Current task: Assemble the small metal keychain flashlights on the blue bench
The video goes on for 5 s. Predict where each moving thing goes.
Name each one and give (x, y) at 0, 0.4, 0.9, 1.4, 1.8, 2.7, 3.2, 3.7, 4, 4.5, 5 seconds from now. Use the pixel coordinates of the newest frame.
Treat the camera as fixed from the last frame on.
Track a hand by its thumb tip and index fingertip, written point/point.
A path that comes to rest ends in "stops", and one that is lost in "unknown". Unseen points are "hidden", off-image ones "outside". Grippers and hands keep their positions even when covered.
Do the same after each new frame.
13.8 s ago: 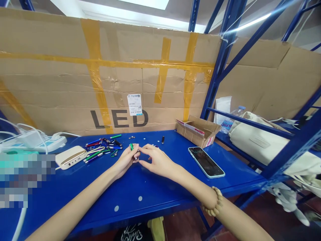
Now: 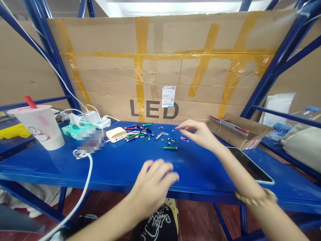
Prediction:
green metal flashlight barrel: (171, 148) (172, 147) (170, 141) (170, 138) (162, 130) (164, 127) (163, 132) (162, 140) (163, 140) (164, 140) (160, 137)
left hand: (172, 173)/(176, 170) (176, 149)/(174, 146) (172, 144)/(172, 141) (171, 141)/(171, 138) (168, 129)/(165, 129) (164, 126)/(164, 127) (165, 137)/(166, 133) (170, 140)/(159, 142) (169, 140)/(161, 143) (164, 143)/(165, 145) (164, 136)/(160, 142)
right hand: (182, 130)/(178, 129) (173, 140)/(171, 141) (173, 138)/(169, 138) (171, 140)/(169, 141) (173, 136)/(170, 134) (168, 145)/(166, 143) (169, 145)/(169, 144) (171, 132)/(171, 132) (166, 138)/(165, 138) (164, 143)/(163, 141) (168, 142)/(167, 143)

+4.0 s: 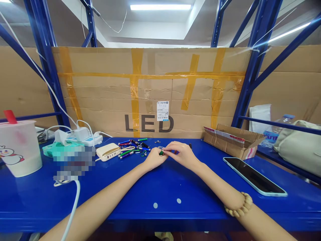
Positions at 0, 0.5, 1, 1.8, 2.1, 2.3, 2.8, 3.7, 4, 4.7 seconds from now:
green metal flashlight barrel: (161, 153) (162, 153) (158, 151) (160, 155) (160, 155) (160, 154) (159, 154) (158, 152) (146, 142) (158, 150)
left hand: (167, 154)/(159, 157) (162, 158)/(164, 160) (162, 150)/(158, 156) (163, 155)/(160, 161) (162, 155)/(160, 161) (162, 155)/(159, 161) (162, 154)/(155, 157) (162, 154)/(160, 158) (150, 140)/(148, 147) (162, 146)/(156, 153)
right hand: (165, 151)/(163, 152) (163, 156)/(161, 155) (166, 157)/(165, 158) (166, 159)/(166, 160) (166, 162)/(165, 161) (166, 161)/(165, 160) (167, 146)/(166, 145) (161, 154)/(160, 153) (165, 155)/(162, 146) (165, 158)/(165, 158)

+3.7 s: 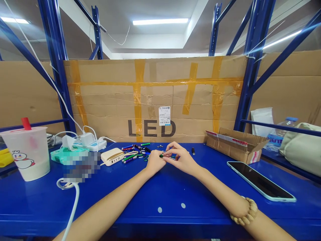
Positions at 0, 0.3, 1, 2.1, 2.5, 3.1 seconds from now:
green metal flashlight barrel: (161, 156) (149, 146) (161, 154) (163, 155) (164, 156) (179, 151)
left hand: (165, 158)/(163, 162) (153, 144)/(151, 151) (165, 150)/(159, 158) (166, 156)/(164, 162) (168, 158)/(171, 158) (155, 141)/(156, 137)
right hand: (165, 158)/(163, 157) (168, 159)/(165, 151) (169, 162)/(168, 163) (167, 153)/(166, 154) (167, 154)/(164, 152) (180, 145)/(183, 148)

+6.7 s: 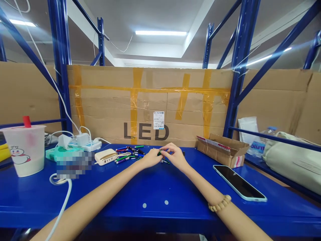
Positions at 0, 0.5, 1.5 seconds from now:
green metal flashlight barrel: (160, 153) (153, 154) (156, 160)
left hand: (162, 155)/(163, 159) (157, 153)/(154, 159) (159, 158)/(157, 164)
right hand: (161, 150)/(160, 150) (165, 162)/(162, 162) (166, 164)/(163, 160)

